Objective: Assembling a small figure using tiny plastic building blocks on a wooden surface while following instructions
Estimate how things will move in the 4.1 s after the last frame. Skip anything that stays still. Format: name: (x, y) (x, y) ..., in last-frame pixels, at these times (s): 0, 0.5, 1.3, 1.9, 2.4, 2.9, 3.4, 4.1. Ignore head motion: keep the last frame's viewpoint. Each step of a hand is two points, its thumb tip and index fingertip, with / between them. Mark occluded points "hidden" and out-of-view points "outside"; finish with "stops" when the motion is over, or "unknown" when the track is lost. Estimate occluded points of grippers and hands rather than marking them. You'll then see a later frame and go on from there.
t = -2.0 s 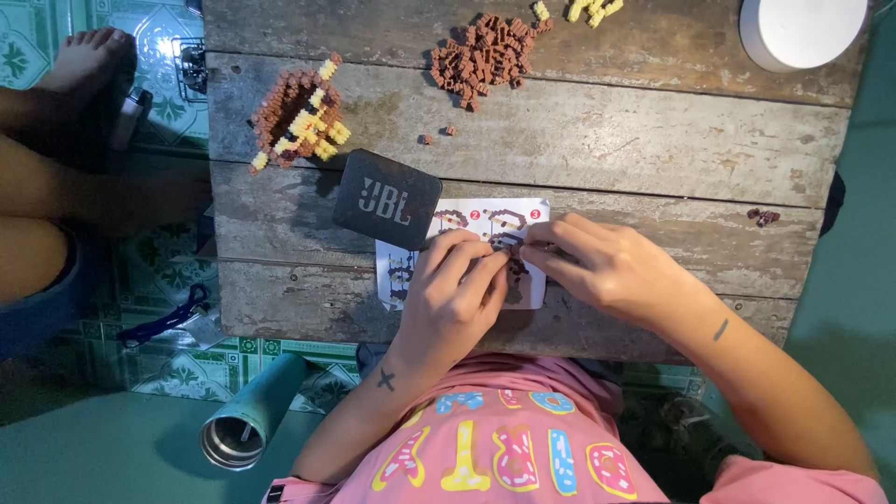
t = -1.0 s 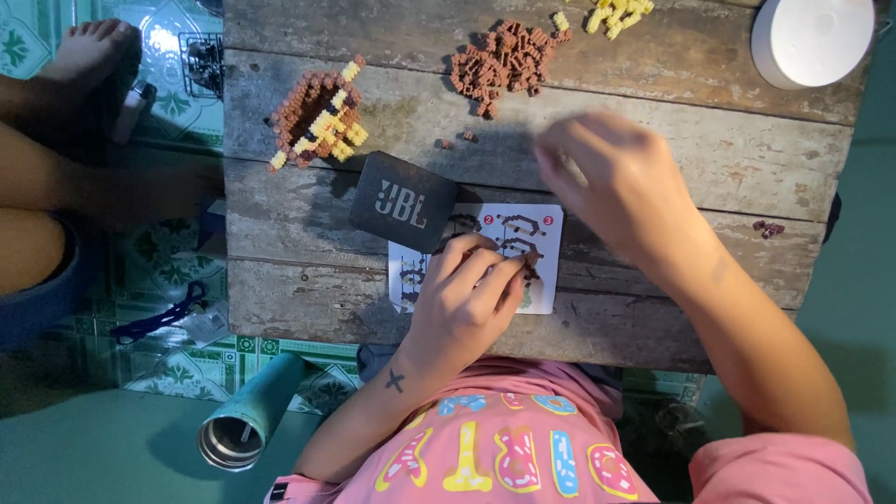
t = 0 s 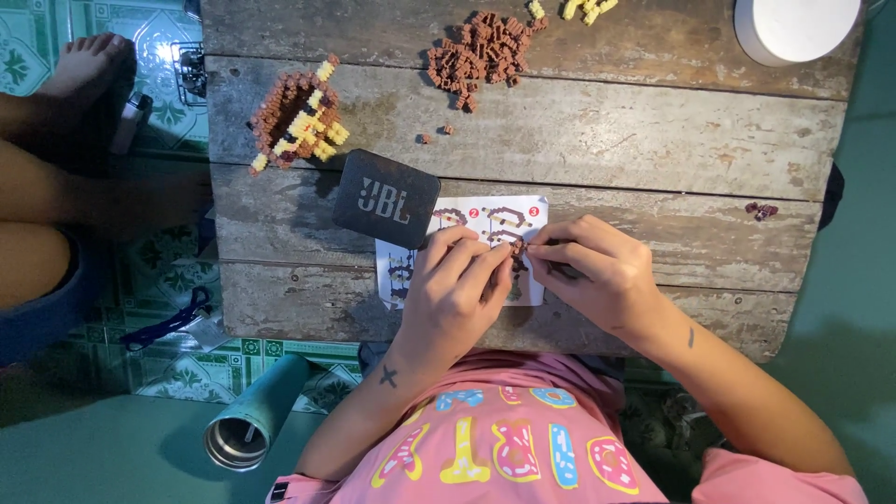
small brown block: (447, 130) (447, 130) (445, 137) (531, 245) (527, 245) (528, 245) hidden hidden
left hand: (508, 256)/(511, 249) (511, 261)/(512, 250) (497, 260)/(496, 259) (506, 260)/(507, 246) stops
right hand: (531, 247)/(534, 251) (535, 250)/(533, 252) (445, 140)/(448, 125) (542, 248)/(539, 242) (539, 249)/(541, 246) (537, 250)/(539, 248) (539, 255)/(538, 254) (493, 68)/(500, 57)

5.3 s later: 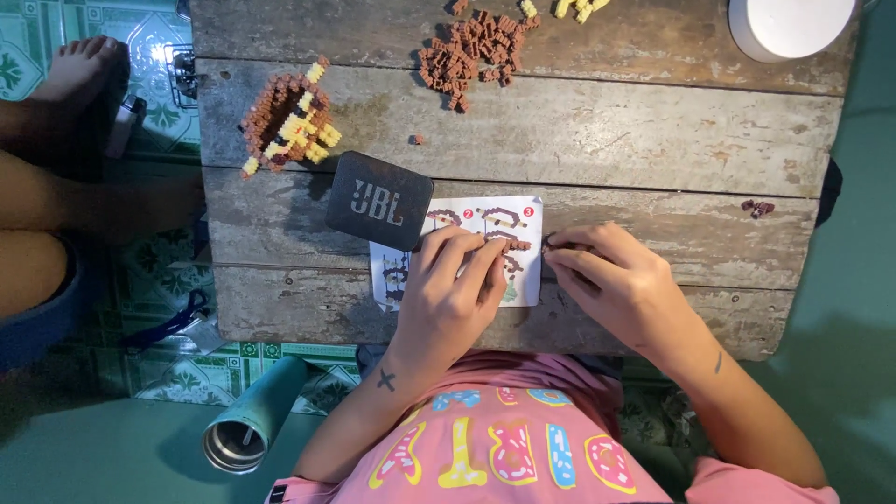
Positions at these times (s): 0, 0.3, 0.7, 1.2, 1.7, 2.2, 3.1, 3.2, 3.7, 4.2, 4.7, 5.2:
right hand: (556, 255)/(551, 255) (543, 249)/(540, 253) (541, 250)/(540, 252) (542, 248)/(540, 253) (542, 256)/(539, 257) (535, 76)/(515, 54) (570, 245)/(566, 247) (568, 245)/(562, 245) (551, 256)/(546, 258) (552, 254)/(547, 256) (553, 261)/(547, 262) (548, 245)/(545, 246)

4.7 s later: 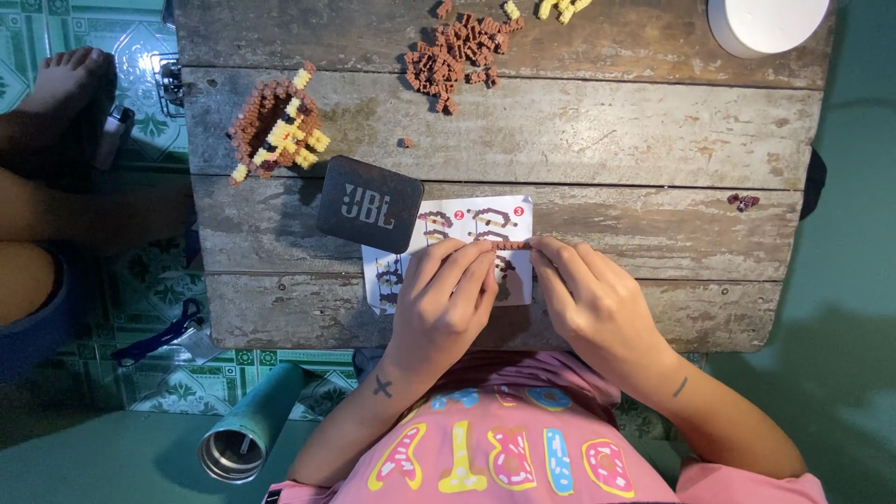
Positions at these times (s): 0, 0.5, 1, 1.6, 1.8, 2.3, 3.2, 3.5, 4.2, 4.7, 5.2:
left hand: (493, 261)/(496, 251) (492, 260)/(499, 246) (481, 261)/(497, 243) (479, 260)/(498, 242) (488, 258)/(501, 244) (488, 259)/(501, 246) (474, 280)/(500, 242) (480, 285)/(497, 242) (428, 189)/(442, 156) (404, 97)/(398, 99) (477, 236)/(503, 220)
right hand: (544, 260)/(538, 261) (539, 243)/(536, 245) (506, 55)/(510, 32) (553, 119)/(544, 120) (546, 226)/(544, 222) (547, 258)/(543, 257) (540, 263)/(537, 264) (545, 233)/(545, 226) (524, 58)/(529, 44) (593, 192)/(586, 189) (600, 219)/(593, 214)

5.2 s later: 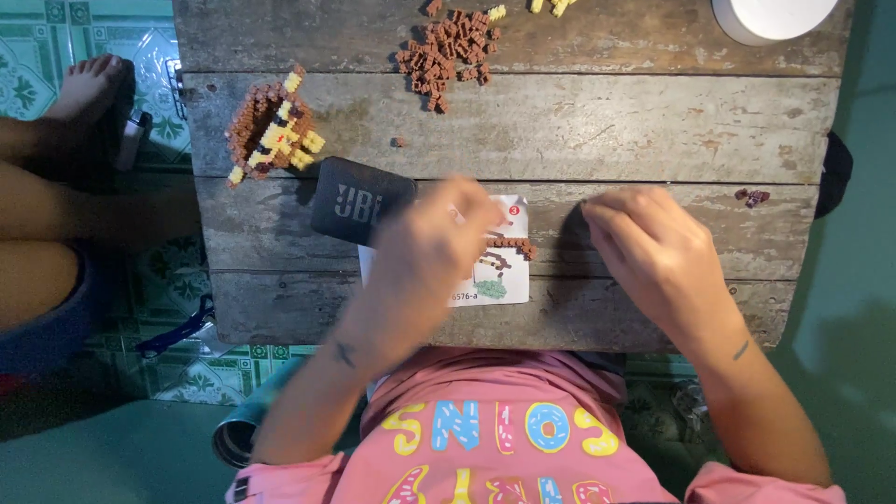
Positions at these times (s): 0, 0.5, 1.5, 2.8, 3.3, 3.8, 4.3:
small brown block: hidden (564, 285) (544, 300) (541, 285) (542, 267) (533, 262) (533, 261)
left hand: (471, 235)/(497, 219) (530, 295)/(542, 294) (532, 301)/(536, 302) (495, 272)/(509, 258) (511, 279)/(529, 257) stops
right hand: (597, 217)/(590, 212) (572, 286)/(567, 291) (557, 298)/(552, 312) (551, 303)/(543, 294) (547, 287)/(543, 278) (537, 275)/(536, 268) (537, 275)/(536, 268)

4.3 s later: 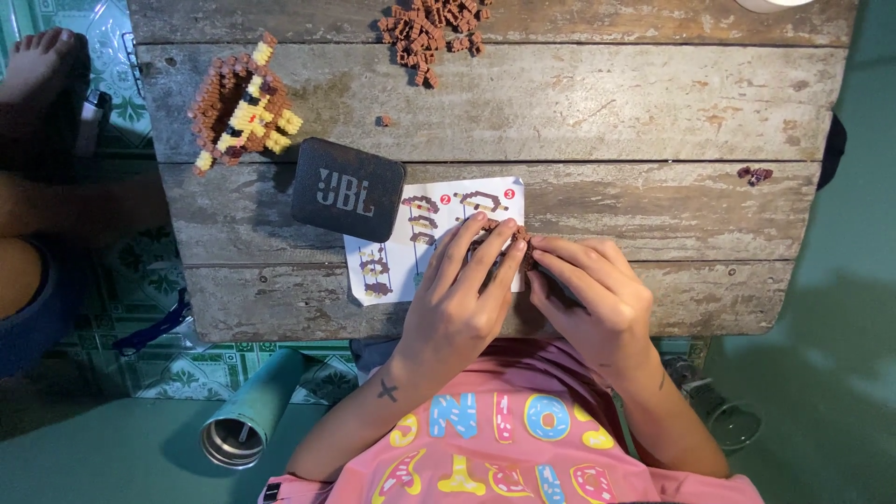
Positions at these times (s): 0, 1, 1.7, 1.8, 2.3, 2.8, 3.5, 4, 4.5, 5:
left hand: (508, 268)/(525, 242) (511, 277)/(528, 254) outside outside outside (522, 117)/(506, 121) (517, 115)/(519, 117) (515, 113)/(520, 112) (514, 123)/(519, 112) (522, 107)/(528, 103)
right hand: (533, 261)/(533, 254) (535, 275)/(528, 260) outside outside (588, 10)/outside (569, 106)/(561, 101) (545, 117)/(546, 121) (550, 118)/(540, 115) (764, 152)/(746, 133) (757, 173)/(743, 170)

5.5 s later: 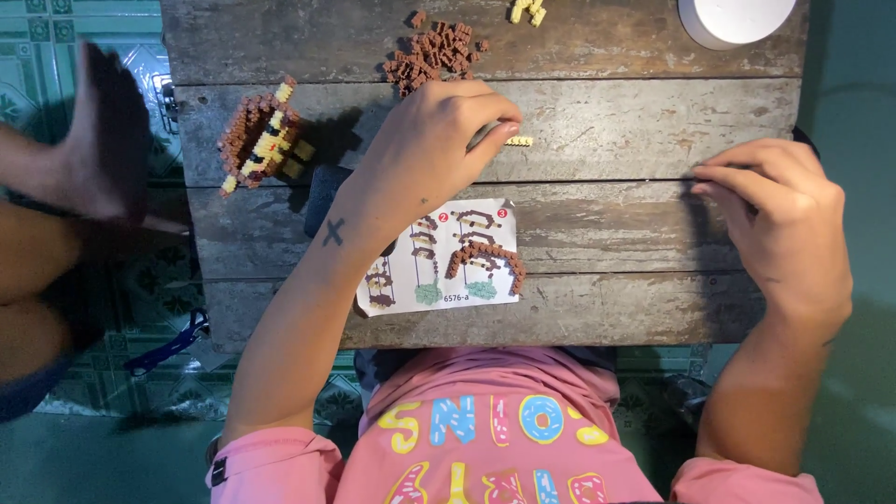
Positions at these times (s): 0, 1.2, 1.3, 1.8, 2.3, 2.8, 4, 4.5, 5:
small dark maroon block: (693, 181) (546, 139) (545, 139) (550, 139) (548, 138) (551, 140) (540, 135) (537, 137) (532, 147)
left hand: (512, 126)/(516, 121) (525, 140)/(539, 129) (528, 145)/(540, 132) (537, 141)/(548, 135) (536, 149)/(546, 135) (540, 150)/(547, 137) (534, 139)/(545, 133) (532, 143)/(537, 132) (524, 149)/(532, 147)
right hand: (694, 177)/(697, 173) (547, 135)/(565, 128) (544, 143)/(563, 131) (552, 139)/(556, 128) (547, 148)/(567, 140) (547, 150)/(565, 146) (719, 240)/(741, 245) unknown

